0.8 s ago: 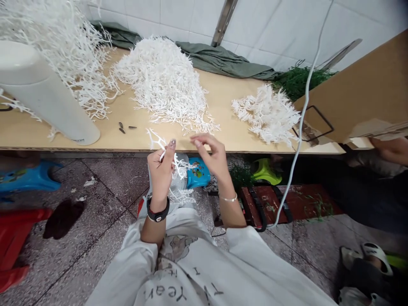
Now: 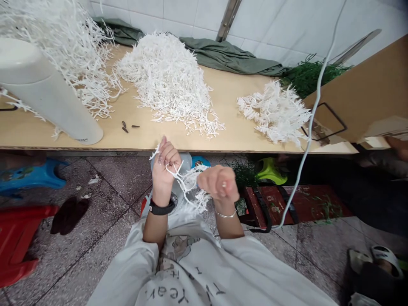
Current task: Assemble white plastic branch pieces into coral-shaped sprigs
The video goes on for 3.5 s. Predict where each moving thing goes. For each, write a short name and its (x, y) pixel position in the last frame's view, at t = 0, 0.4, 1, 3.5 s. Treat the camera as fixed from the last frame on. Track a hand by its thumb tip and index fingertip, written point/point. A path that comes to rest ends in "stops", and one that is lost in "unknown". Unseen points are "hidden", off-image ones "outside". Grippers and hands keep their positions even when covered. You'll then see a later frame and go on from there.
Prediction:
white plastic branched sprig: (187, 183) (184, 199) (182, 189) (217, 179)
left hand: (166, 136)/(161, 156) (156, 135)/(156, 156) (151, 132)/(162, 139) unknown
right hand: (222, 181)/(220, 192) (211, 123)/(214, 128) (183, 189)/(182, 174) (262, 171)/(238, 165)

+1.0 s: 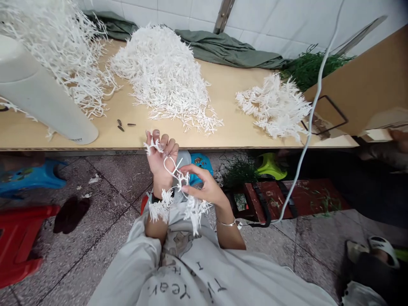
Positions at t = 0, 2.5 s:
white plastic branched sprig: (179, 189) (215, 177)
right hand: (181, 188)/(180, 174) (259, 169)/(236, 163)

